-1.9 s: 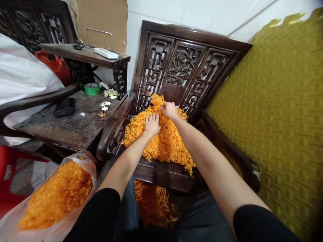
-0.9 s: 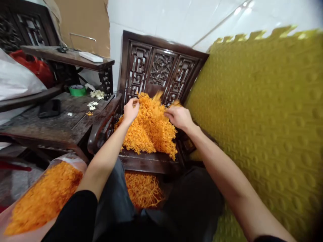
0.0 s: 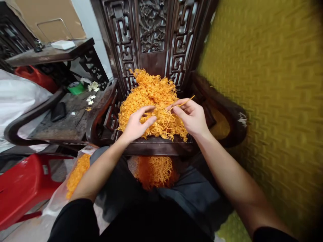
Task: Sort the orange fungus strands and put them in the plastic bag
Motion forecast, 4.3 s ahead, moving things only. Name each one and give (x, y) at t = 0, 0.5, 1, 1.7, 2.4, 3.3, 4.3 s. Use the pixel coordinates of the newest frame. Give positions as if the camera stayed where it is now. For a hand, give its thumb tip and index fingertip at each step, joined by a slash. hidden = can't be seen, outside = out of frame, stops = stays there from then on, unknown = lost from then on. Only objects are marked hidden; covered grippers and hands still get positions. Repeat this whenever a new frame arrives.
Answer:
branching orange fungus sprig: (168, 121) (166, 131) (166, 132) (174, 135) (169, 133) (157, 127) (155, 134)
left hand: (157, 118)/(156, 109) (153, 123)/(152, 123) (160, 123)/(157, 111) (155, 123)/(154, 113) (157, 131)/(154, 127) (158, 114)/(152, 122) (162, 133)/(162, 113)
right hand: (172, 108)/(173, 107) (157, 124)/(161, 123) (159, 116)/(158, 117) (159, 125)/(160, 124) (158, 126)/(159, 120) (153, 127)/(156, 125) (155, 122)/(156, 125)

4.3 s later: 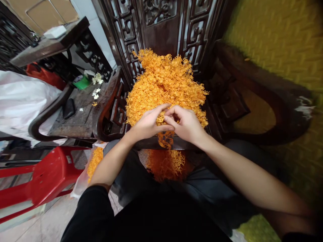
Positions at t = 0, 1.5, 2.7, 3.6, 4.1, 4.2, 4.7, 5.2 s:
branching orange fungus sprig: (165, 131) (191, 117) (177, 131) (192, 121) (174, 133) (173, 134) (180, 141) (176, 131)
left hand: (174, 130)/(173, 104) (144, 102)/(140, 102) unknown
right hand: (164, 117)/(166, 119) (191, 99)/(192, 104) (174, 113)/(174, 113) (196, 94)/(200, 97) (174, 118)/(167, 121) (174, 119)/(165, 123) (171, 122)/(172, 122) (181, 106)/(178, 101)

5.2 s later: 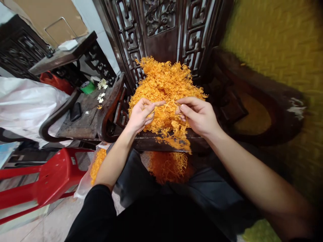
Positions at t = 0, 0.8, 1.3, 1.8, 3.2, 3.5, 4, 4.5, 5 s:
branching orange fungus sprig: (175, 131) (169, 136) (195, 104) (190, 106) (180, 122) (185, 117) (174, 128) (176, 127) (172, 128)
left hand: (156, 103)/(149, 107) (173, 117)/(168, 121) (151, 106)/(156, 114) (150, 102)/(154, 109) (170, 124)/(172, 124) (170, 134)/(173, 132) (164, 114)/(161, 113) (154, 104)/(152, 106) (157, 102)/(152, 109)
right hand: (179, 108)/(177, 103) (172, 115)/(176, 111) (190, 94)/(197, 93) (186, 99)/(191, 96) (174, 109)/(176, 106) (193, 93)/(193, 91) (172, 114)/(170, 114) (172, 115)/(169, 117) (169, 118)/(167, 121)

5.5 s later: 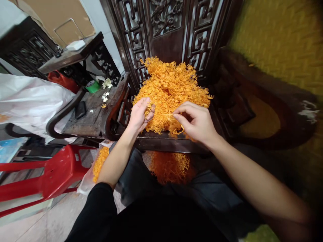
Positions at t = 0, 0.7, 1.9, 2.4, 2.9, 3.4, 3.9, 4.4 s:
branching orange fungus sprig: (178, 128) (178, 125) (175, 127) (175, 130) (187, 124) (186, 118) (189, 112) (189, 123)
left hand: (148, 96)/(146, 104) (177, 113)/(172, 114) (173, 123)/(168, 129) (171, 119)/(166, 110) (139, 98)/(143, 105) (164, 109)/(164, 114) (182, 125)/(170, 123) (165, 121)/(164, 122)
right hand: (177, 114)/(175, 117) (176, 112)/(176, 112) (174, 108)/(178, 110) (181, 110)/(184, 109) (193, 100)/(200, 102) (191, 99)/(197, 99) (198, 94)/(199, 100) (184, 107)/(193, 112)

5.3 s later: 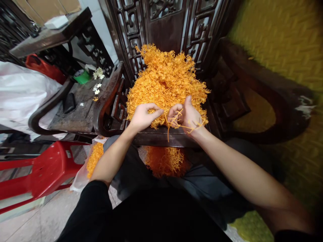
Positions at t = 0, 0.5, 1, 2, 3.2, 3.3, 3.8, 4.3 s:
branching orange fungus sprig: (177, 122) (172, 118) (169, 119) (175, 133) (170, 122) (167, 129) (171, 125) (173, 134)
left hand: (165, 110)/(162, 114) (172, 120)/(170, 121) (164, 117)/(161, 111) (154, 95)/(151, 98) (162, 109)/(160, 93) (165, 117)/(167, 96) (168, 116)/(168, 112) (171, 116)/(173, 103)
right hand: (189, 93)/(171, 113) (167, 112)/(172, 107) (169, 115)/(173, 106) (167, 126)/(177, 117) (167, 116)/(168, 116) (167, 120)/(166, 119) (170, 113)/(167, 118) (169, 116)/(182, 126)

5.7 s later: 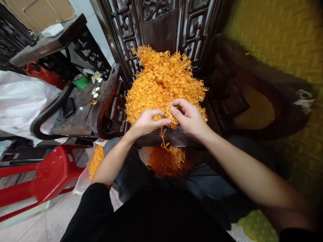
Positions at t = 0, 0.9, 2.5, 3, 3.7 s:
branching orange fungus sprig: (168, 129) (176, 141) (190, 102) (170, 123) (180, 100)
left hand: (172, 122)/(167, 121) (170, 123)/(173, 110) (152, 105)/(151, 104) (172, 111)/(170, 111) (167, 112)/(163, 99)
right hand: (167, 108)/(169, 107) (167, 116)/(169, 117) (202, 81)/(202, 90) (220, 77)/(200, 108) (167, 110)/(181, 117)

